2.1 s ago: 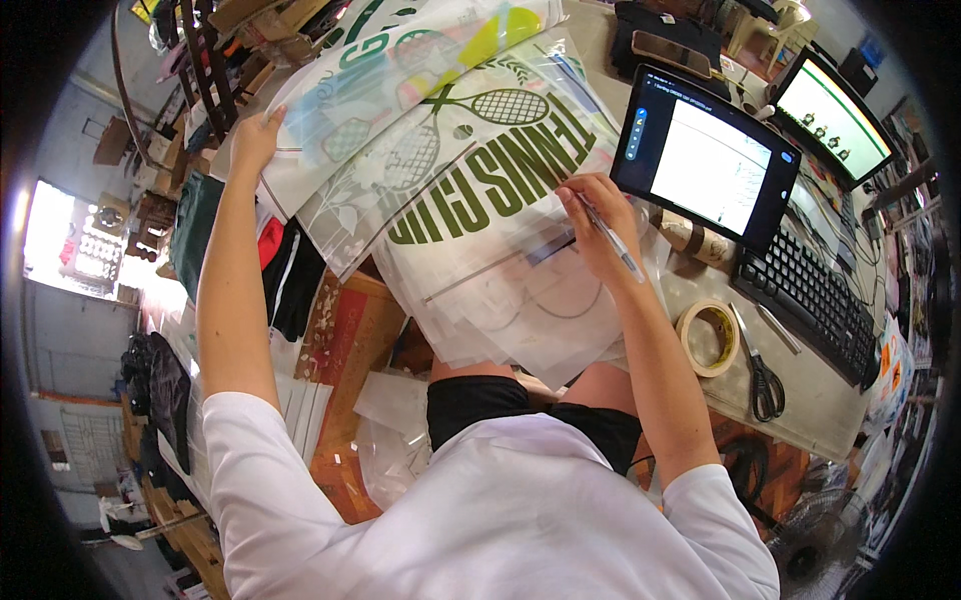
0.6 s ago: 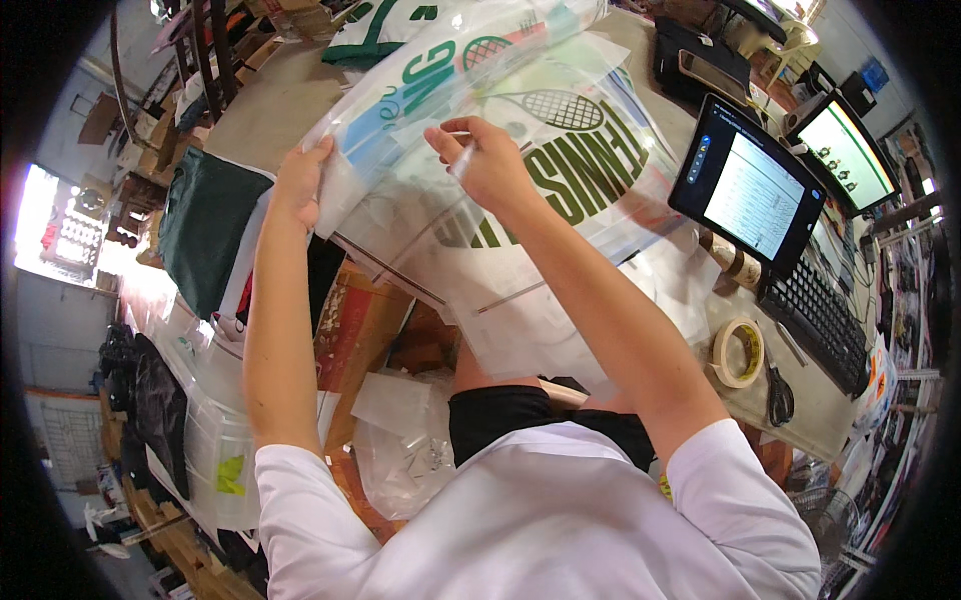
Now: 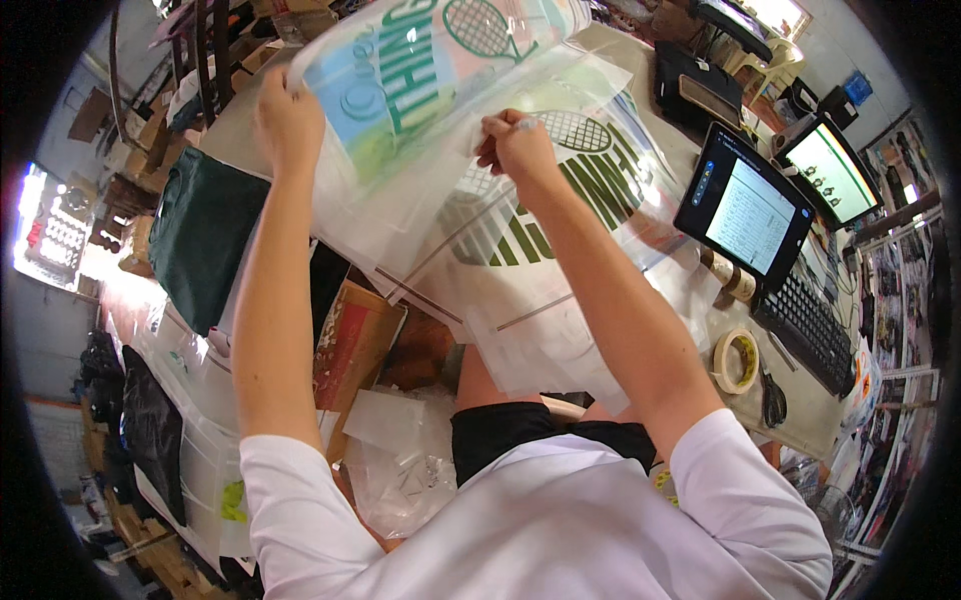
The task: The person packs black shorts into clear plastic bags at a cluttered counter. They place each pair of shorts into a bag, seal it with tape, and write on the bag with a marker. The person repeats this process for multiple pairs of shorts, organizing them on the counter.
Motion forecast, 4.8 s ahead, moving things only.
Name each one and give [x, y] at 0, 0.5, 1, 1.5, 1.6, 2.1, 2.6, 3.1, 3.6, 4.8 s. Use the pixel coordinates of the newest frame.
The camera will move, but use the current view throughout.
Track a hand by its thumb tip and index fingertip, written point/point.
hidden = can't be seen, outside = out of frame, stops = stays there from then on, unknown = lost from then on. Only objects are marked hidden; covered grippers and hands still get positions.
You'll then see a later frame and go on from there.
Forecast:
bunch of printed translucent transfer sheets: [428, 90] [435, 114] [475, 119] [536, 204] [539, 196] [536, 201] [526, 211] [525, 200] [530, 155] [381, 26]
translucent sheet with white leaf print: [405, 240] hidden hidden hidden hidden hidden hidden hidden hidden [666, 13]
clear ballpoint pen: [518, 126] [670, 211] [650, 247] hidden hidden hidden hidden hidden [594, 263] hidden
left hand: [295, 85]/[288, 74] outside outside [480, 176]/[472, 154] [466, 161]/[458, 141] [437, 153]/[434, 143] [548, 344]/[566, 303] [556, 312]/[561, 271] [478, 208]/[456, 185] outside
right hand: [483, 117]/[478, 130] [635, 181]/[627, 197] [620, 215]/[621, 233] [634, 240]/[634, 227] [641, 243]/[633, 238] [606, 290]/[613, 261] [589, 280]/[603, 246] [566, 282]/[586, 246] [568, 279]/[588, 255] unknown

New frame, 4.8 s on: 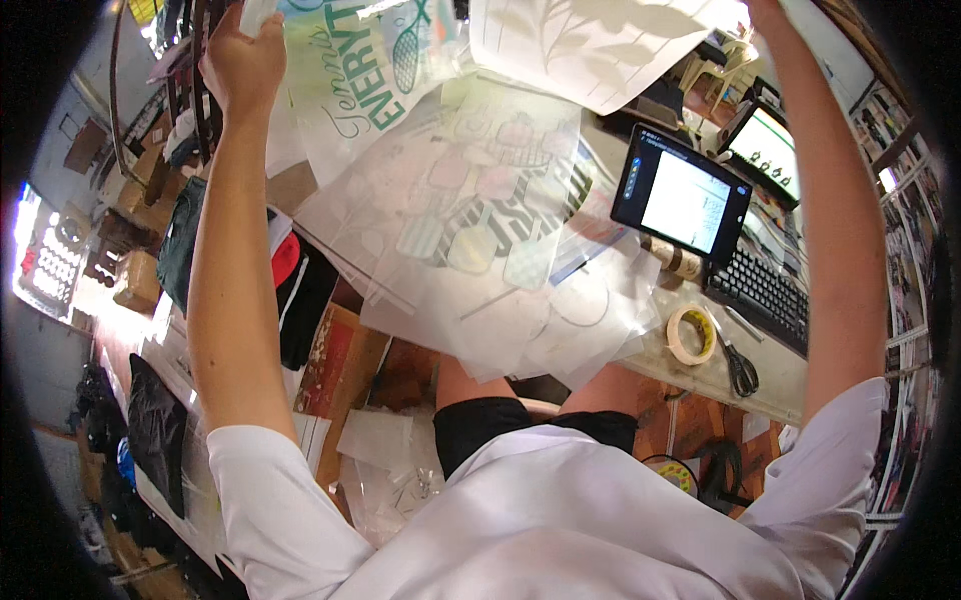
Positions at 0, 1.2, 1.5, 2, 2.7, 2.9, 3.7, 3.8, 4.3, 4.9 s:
bunch of printed translucent transfer sheets: [360, 75] [528, 164] [561, 187] stops
translucent sheet with white leaf print: [593, 37] [549, 105] [482, 247] [518, 260] [556, 271] [556, 271] [544, 293] [543, 293] [538, 296] [528, 275]
clear ballpoint pen: hidden hidden hidden hidden [661, 419] [745, 362] [560, 359] [571, 354] [589, 347] [607, 328]
white marker: hidden hidden [739, 137] [770, 147] [624, 402] [717, 328] [543, 327] [556, 319] [577, 313] [591, 289]
black marker cap: hidden hidden hidden hidden [572, 434] [520, 451] [449, 387] [447, 387] [446, 389] [448, 398]
left hand: [283, 14]/[267, 3] [442, 89]/[449, 88] [384, 236]/[390, 235] [439, 272]/[403, 250] [578, 431]/[558, 459] [513, 439]/[512, 472] [442, 389]/[459, 390] [439, 389]/[455, 393] [437, 390]/[453, 394] [442, 399]/[455, 396]
right hand: outside [835, 27]/[828, 18] [744, 139]/[738, 130] [777, 138]/[778, 133] [621, 396]/[623, 398] [739, 312]/[717, 316] [532, 333]/[542, 326] [542, 323]/[552, 317] [560, 322]/[569, 316] [580, 293]/[585, 295]

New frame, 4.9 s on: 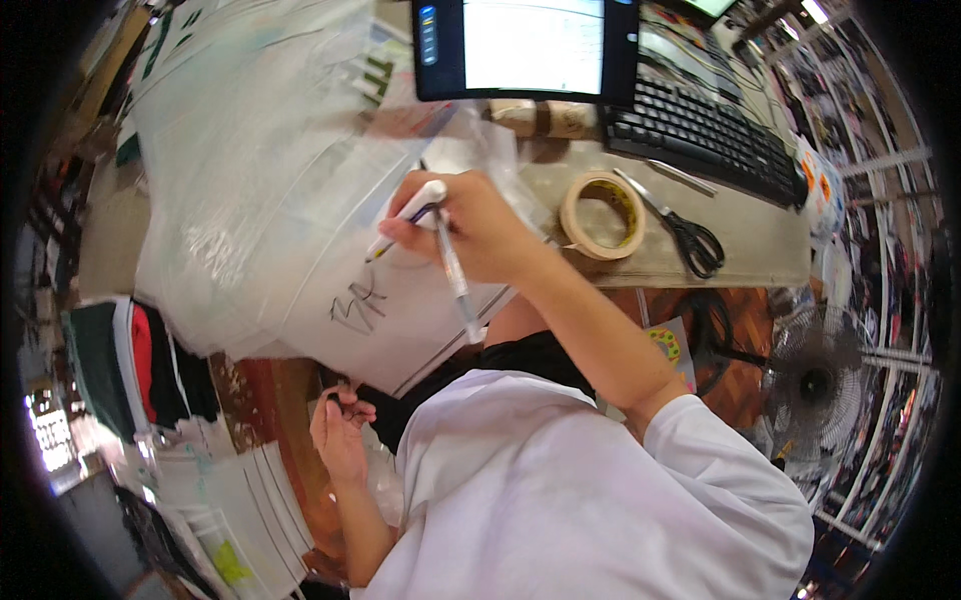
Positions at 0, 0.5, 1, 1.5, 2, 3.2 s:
translucent sheet with white leaf print: [353, 240] [353, 240] [353, 240] [353, 240] [353, 240] [134, 525]
clear ballpoint pen: [451, 264] [493, 220] [619, 314] [569, 350] [714, 70] hidden
white marker: [405, 219] [439, 190] [512, 269] [515, 311] outside hidden
black marker cap: [333, 397] [351, 384] [418, 326] [419, 365] hidden hidden
left hand: [327, 404]/[342, 390] [354, 392]/[360, 374] [433, 333]/[424, 315] [442, 363]/[441, 352] [295, 331]/[293, 311] unknown
right hand: [387, 234]/[401, 229] [421, 193]/[439, 200] [499, 249]/[506, 248] [467, 318]/[488, 316] outside outside

